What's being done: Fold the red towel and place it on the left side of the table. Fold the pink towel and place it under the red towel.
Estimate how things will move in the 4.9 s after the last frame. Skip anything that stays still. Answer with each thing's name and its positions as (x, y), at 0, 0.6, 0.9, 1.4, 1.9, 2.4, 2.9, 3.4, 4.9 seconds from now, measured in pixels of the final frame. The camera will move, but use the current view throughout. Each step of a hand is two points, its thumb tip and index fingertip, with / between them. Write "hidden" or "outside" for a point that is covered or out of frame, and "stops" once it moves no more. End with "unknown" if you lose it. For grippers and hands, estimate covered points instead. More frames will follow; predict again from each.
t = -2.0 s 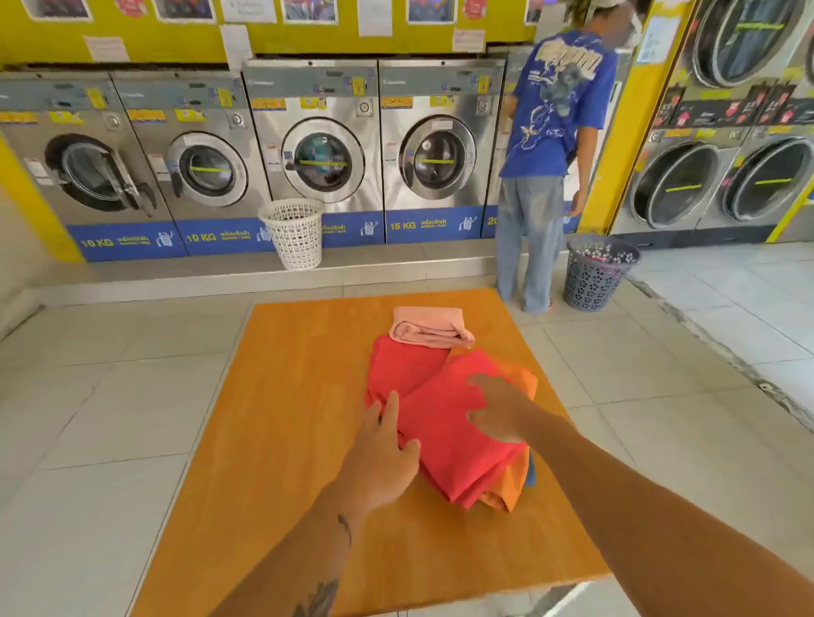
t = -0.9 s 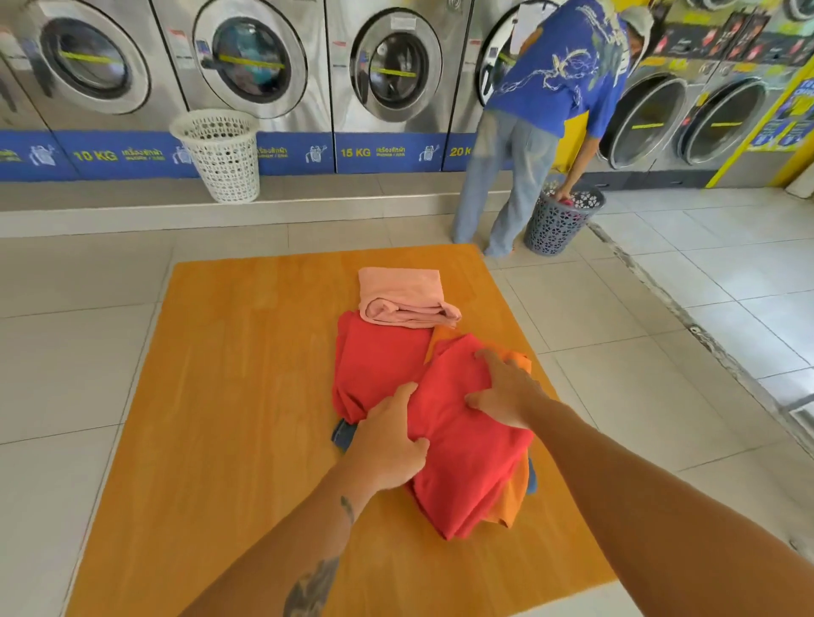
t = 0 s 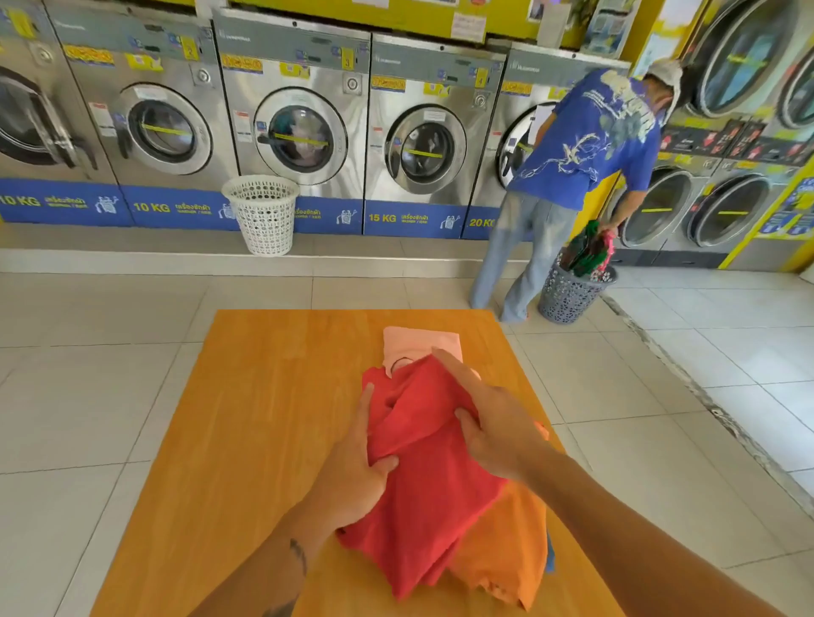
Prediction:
folded red towel: (422, 468) (275, 433) (260, 360) (268, 347) (268, 341) stops
folded pink towel: (420, 345) (420, 345) (420, 345) (420, 345) (420, 345) (420, 345) (420, 345) (431, 357) (370, 338)
left hand: (397, 454)/(375, 381) (244, 397)/(252, 347) (231, 328)/(251, 301) (257, 358)/(256, 339) (261, 355)/(254, 329) (337, 370)/(346, 350) (400, 389)/(418, 348) (401, 376)/(418, 359) (318, 320)/(330, 304)
right hand: (461, 408)/(433, 347) (334, 389)/(308, 367) (308, 337)/(292, 314) (273, 368)/(285, 335) (283, 372)/(289, 336) (399, 401)/(393, 368) (482, 406)/(482, 373) (485, 396)/(482, 367) (403, 322)/(399, 288)

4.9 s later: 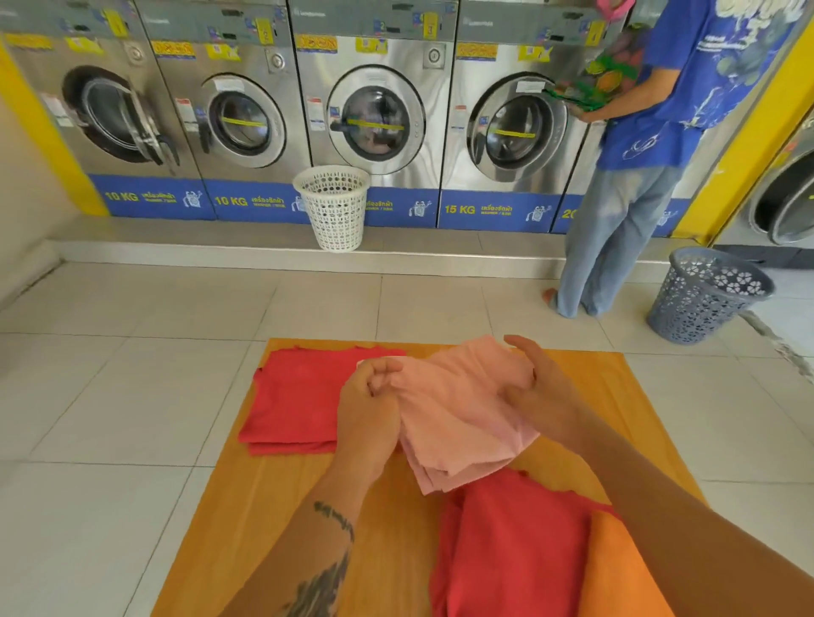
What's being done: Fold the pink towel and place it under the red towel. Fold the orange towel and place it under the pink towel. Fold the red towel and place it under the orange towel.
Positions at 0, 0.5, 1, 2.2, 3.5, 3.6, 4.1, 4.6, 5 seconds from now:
folded pink towel: (458, 410) (307, 480) (305, 482) (291, 450) stops
folded orange towel: (621, 572) (621, 572) (621, 572) outside (264, 576) (278, 570) (256, 540) stops
folded red towel: (515, 547) (515, 547) (515, 547) (515, 547) (515, 547) (515, 547) (515, 547) (554, 591) (562, 598)
left hand: (386, 389)/(405, 367) (230, 442)/(259, 414) (233, 437)/(263, 413) outside (156, 526)/(207, 467) (179, 564)/(227, 497) (301, 560)/(331, 523) (511, 561)/(478, 479) (509, 560)/(508, 486)
right hand: (509, 392)/(504, 338) (357, 476)/(380, 408) (332, 510)/(380, 426) outside/(657, 545) outside/(377, 511) outside/(372, 527) outside/(482, 540) outside/(642, 571) (619, 601)/(662, 549)

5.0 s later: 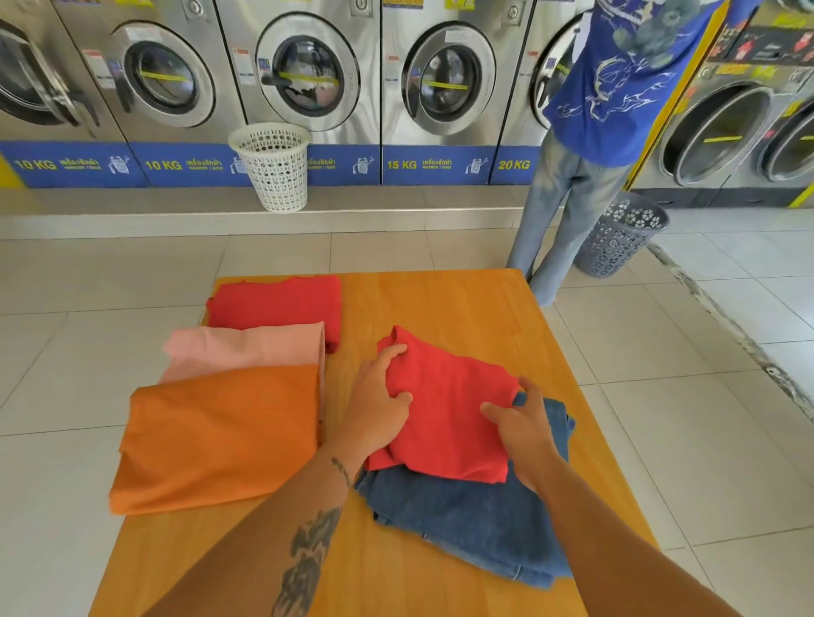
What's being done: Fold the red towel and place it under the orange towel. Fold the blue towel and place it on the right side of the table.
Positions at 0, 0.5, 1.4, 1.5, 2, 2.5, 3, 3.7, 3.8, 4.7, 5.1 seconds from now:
folded red towel: (445, 410) (412, 407) (193, 553) (193, 556) (201, 543) stops
folded blue denim cloth: (473, 506) (473, 506) (473, 506) (473, 506) (473, 506) (476, 472) (486, 464) (459, 300) (461, 300) (473, 308) (479, 311)
left hand: (408, 390)/(407, 343) (369, 386)/(379, 342) (139, 559)/(143, 499) (137, 547)/(143, 499) (209, 436)/(234, 415) (423, 453)/(396, 406) (435, 472)/(414, 415) (430, 303)/(423, 274) (432, 304)/(424, 278) (436, 314)/(427, 292) (396, 335)/(405, 329)
right hand: (482, 406)/(516, 378) (454, 396)/(485, 343) (260, 549)/(287, 460) (258, 547)/(289, 460) (355, 514)/(359, 457) (542, 502)/(570, 462) (521, 459)/(548, 401) (496, 292)/(497, 260) (496, 293)/(496, 262) (519, 327)/(527, 298) (493, 354)/(487, 316)

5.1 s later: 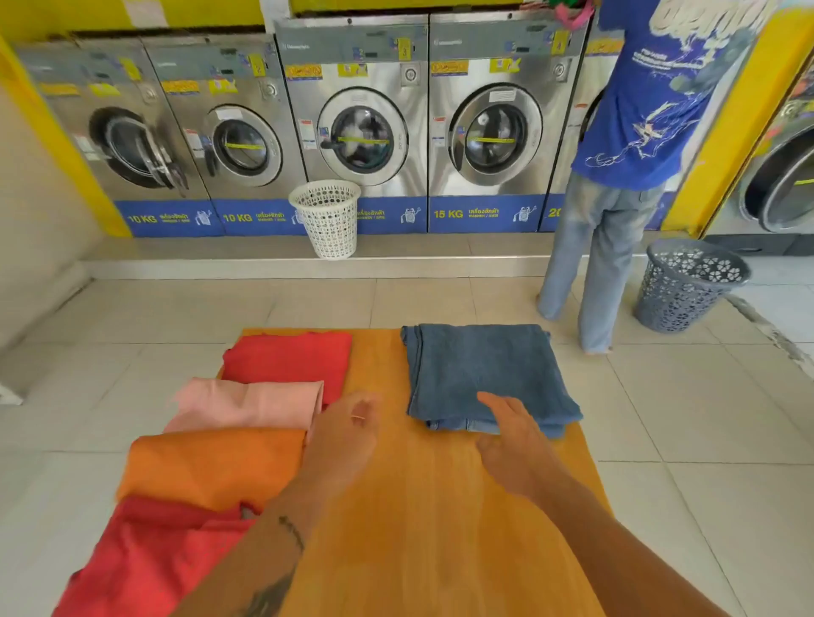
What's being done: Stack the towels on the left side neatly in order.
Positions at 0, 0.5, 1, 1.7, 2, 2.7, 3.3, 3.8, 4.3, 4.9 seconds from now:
folded pink towel: (248, 406) (248, 406) (248, 406) (230, 404) (234, 405) (217, 364) (249, 359) (211, 356) (151, 364) (151, 364)
folded orange towel: (214, 467) (214, 467) (214, 467) (214, 467) (214, 467) (214, 467) (214, 467) (214, 467) (240, 461) (214, 446)
folded red towel: (159, 560) (159, 560) outside (215, 547) stops
left hand: (374, 408)/(384, 402) (196, 507)/(211, 488) (100, 559)/(111, 510) (178, 396)/(189, 365) (200, 410)/(209, 375) (203, 357)/(209, 327) (238, 336)/(249, 321) (210, 360)/(218, 339) (177, 458)/(184, 418) (152, 438)/(151, 396)
right hand: (482, 436)/(480, 392) (362, 497)/(358, 448) (232, 554)/(254, 505) (285, 398)/(310, 367) (283, 414)/(295, 395) (300, 357)/(305, 328) (326, 350)/(332, 317) (318, 368)/(335, 337) (267, 450)/(309, 431) (257, 436)/(278, 389)

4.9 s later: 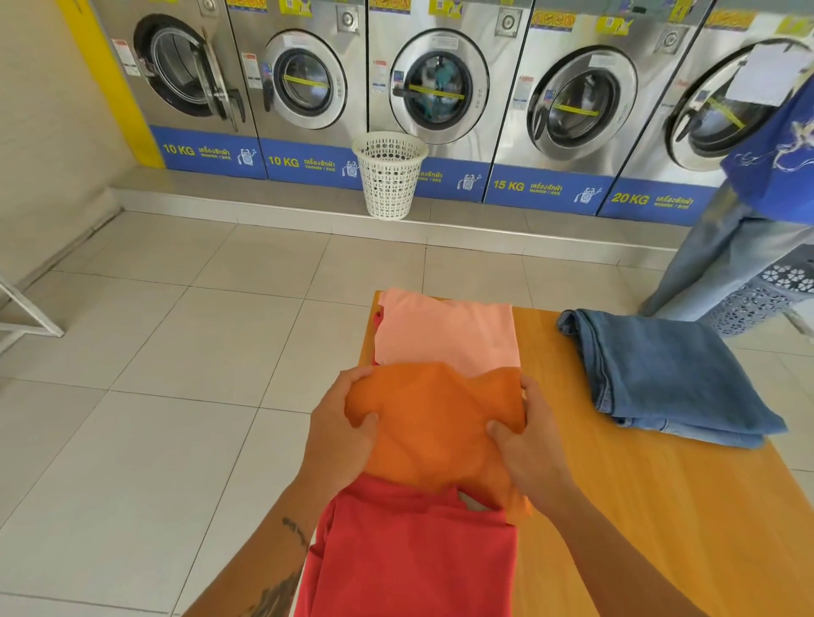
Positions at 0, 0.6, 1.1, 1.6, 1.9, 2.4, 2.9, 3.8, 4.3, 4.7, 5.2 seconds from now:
folded orange towel: (435, 426) (453, 324) (452, 331) (463, 338) (458, 341) (453, 338) (466, 277) (455, 333) (450, 334) (477, 373) (477, 373)
folded red towel: (410, 557) (410, 557) (410, 557) (410, 557) (410, 557) (410, 557) (410, 557) (410, 557) (410, 557) (404, 604) (413, 597)
left hand: (372, 412)/(374, 365) (402, 296)/(404, 261) (408, 316)/(404, 288) (421, 313)/(423, 283) (410, 308)/(406, 264) (414, 312)/(388, 279) (410, 265)/(382, 210) (445, 314)/(442, 292) (427, 329)/(423, 300) (361, 486)/(356, 442) (373, 552)/(379, 478)
right hand: (489, 421)/(507, 372) (506, 310)/(525, 284) (499, 340)/(507, 312) (515, 355)/(520, 324) (489, 316)/(488, 291) (498, 326)/(505, 298) (537, 261)/(533, 227) (475, 334)/(482, 309) (477, 339)/(484, 315) (496, 485)/(494, 448) (456, 589)/(493, 497)

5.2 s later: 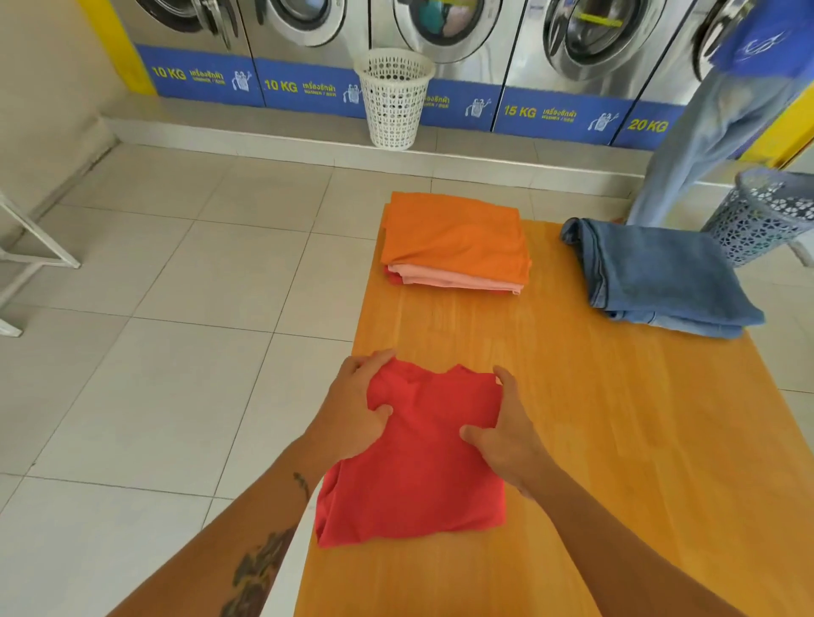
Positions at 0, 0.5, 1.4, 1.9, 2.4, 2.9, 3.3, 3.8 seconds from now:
folded red towel: (422, 452) (479, 306) (464, 212) (460, 222) (458, 221) (460, 228) (457, 222) (459, 217)
left hand: (391, 405)/(394, 348) (428, 279)/(436, 244) (421, 188)/(427, 180) (442, 197)/(445, 191) (422, 199)/(421, 189) (428, 193)/(429, 214) (437, 191)/(437, 184) (456, 235)/(449, 197)
right hand: (460, 429)/(493, 365) (521, 292)/(537, 237) (503, 214)/(513, 193) (472, 216)/(476, 195) (487, 220)/(499, 203) (477, 201)/(469, 215) (481, 202)/(484, 185) (490, 248)/(494, 224)

